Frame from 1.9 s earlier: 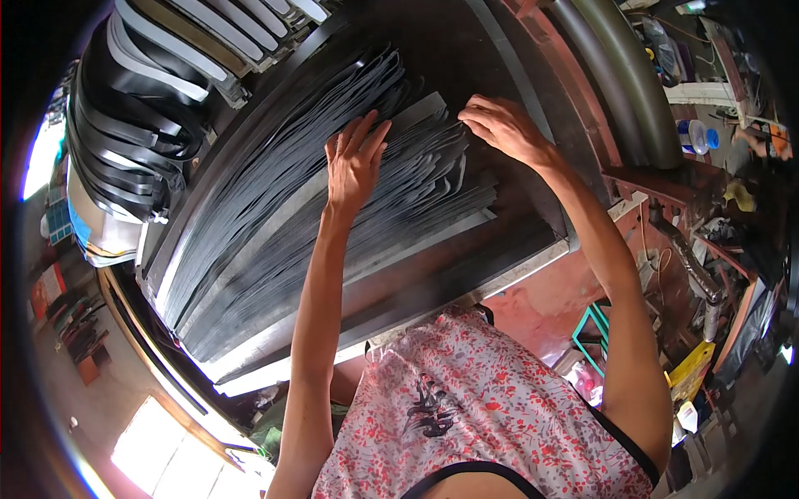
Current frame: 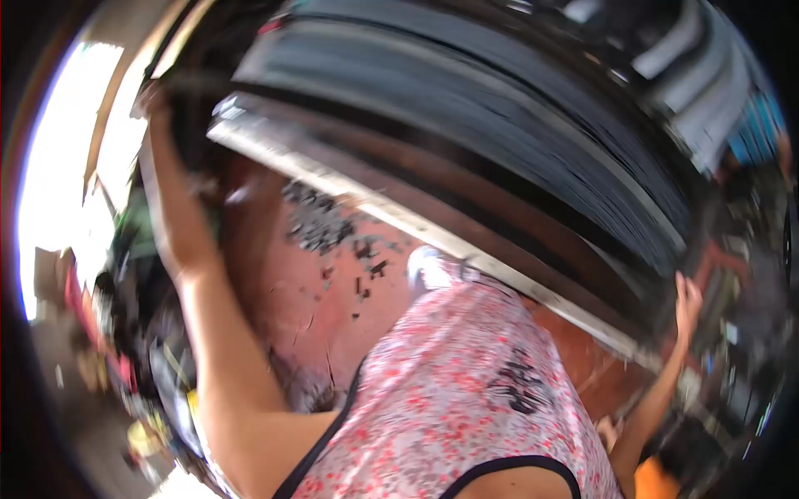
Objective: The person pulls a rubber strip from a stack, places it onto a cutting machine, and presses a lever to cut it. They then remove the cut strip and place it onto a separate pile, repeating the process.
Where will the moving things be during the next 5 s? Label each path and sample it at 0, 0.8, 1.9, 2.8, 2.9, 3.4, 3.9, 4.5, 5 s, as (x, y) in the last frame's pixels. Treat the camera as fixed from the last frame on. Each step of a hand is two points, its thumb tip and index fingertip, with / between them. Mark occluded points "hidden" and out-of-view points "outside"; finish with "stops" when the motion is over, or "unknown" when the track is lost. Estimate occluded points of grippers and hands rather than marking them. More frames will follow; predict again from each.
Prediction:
long black rubber strip: (462, 172) (393, 102) (489, 231) (435, 207) (422, 201) (413, 194) (444, 215) (526, 253) (539, 252)
left hand: (163, 83)/(160, 79) (158, 44)/(157, 50) (185, 92)/(184, 95) (222, 104)/(208, 107) (223, 105)/(211, 108) (222, 113)/(212, 106) (387, 190)/(407, 163) (387, 182)/(396, 166) (364, 166)/(375, 150)
right hand: (679, 275)/(680, 291) (694, 301)/(693, 299) (635, 329)/(636, 325) (624, 333)/(630, 317) (619, 333)/(626, 313) (613, 327)/(620, 310) (610, 322)/(617, 306) (597, 307)/(606, 293) (601, 303)/(610, 292)

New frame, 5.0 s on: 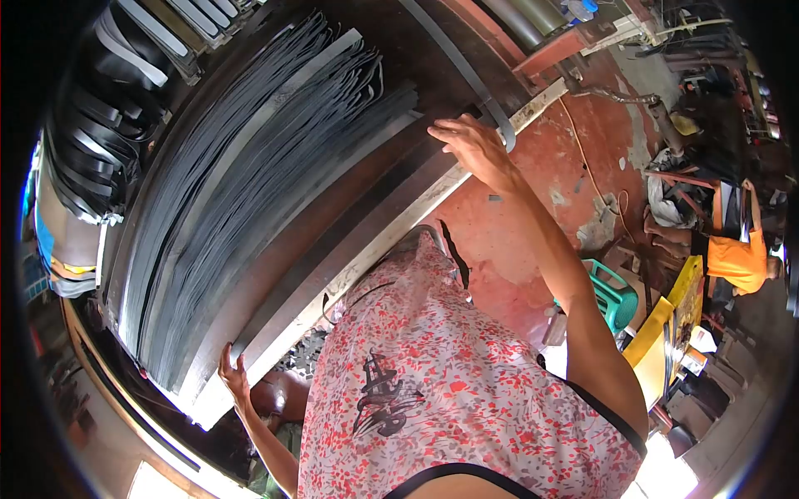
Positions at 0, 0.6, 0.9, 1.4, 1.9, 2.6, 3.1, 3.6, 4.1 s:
long black rubber strip: (343, 222) (344, 235) (359, 249) stops
long black rubber strip: hidden hidden hidden hidden hidden hidden (271, 195) (277, 175) (264, 201)
left hand: (239, 356)/(228, 344) (245, 356)/(230, 342) (234, 348)/(215, 332) (239, 331)/(228, 318) (242, 324)/(232, 309) (245, 299)/(236, 284) (252, 285)/(244, 271) stops
right hand: (448, 146)/(433, 129) (450, 138)/(433, 117) (435, 64)/(427, 53) (416, 96)/(402, 82) (413, 93)/(403, 82) (406, 92)/(397, 84) (392, 81)/(384, 72) (391, 89)/(383, 78) (384, 94)/(375, 90)

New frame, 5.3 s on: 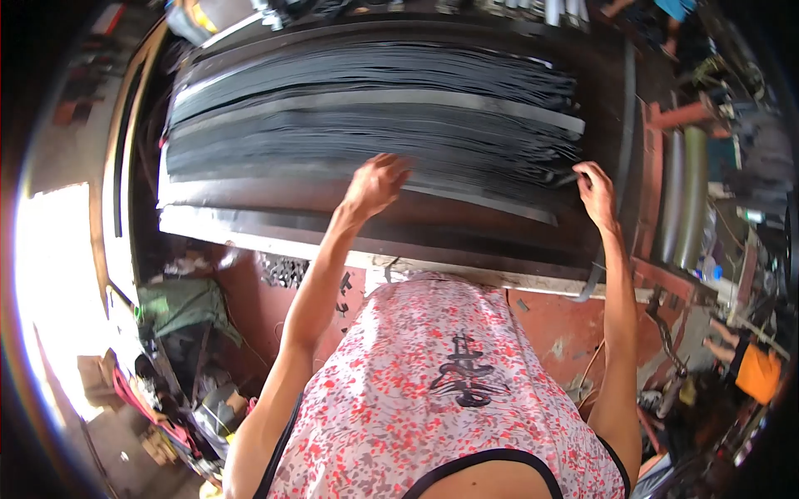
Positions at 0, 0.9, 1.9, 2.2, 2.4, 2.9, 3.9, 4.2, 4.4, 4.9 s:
long black rubber strip: (387, 156) (383, 148) (269, 186) (235, 201) (214, 212) (269, 218) (270, 220) (287, 186) (330, 192) (386, 200)
left hand: (408, 173)/(410, 161) (476, 164)/(477, 139) unknown
right hand: (581, 176)/(578, 168) (604, 166)/(599, 158) unknown

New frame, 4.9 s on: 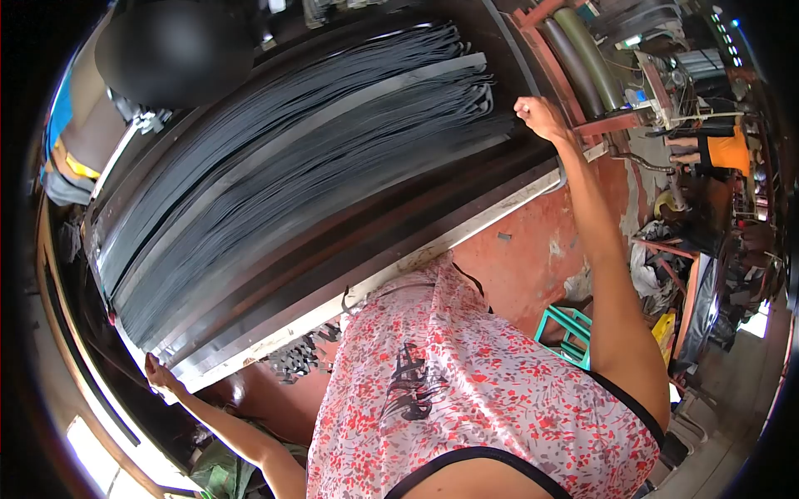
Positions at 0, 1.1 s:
long grey rubber strip: (281, 132) (271, 155)
left hand: (149, 355)/(148, 352) (391, 97)/(386, 83)
right hand: (522, 113)/(518, 110) (476, 59)/(476, 54)

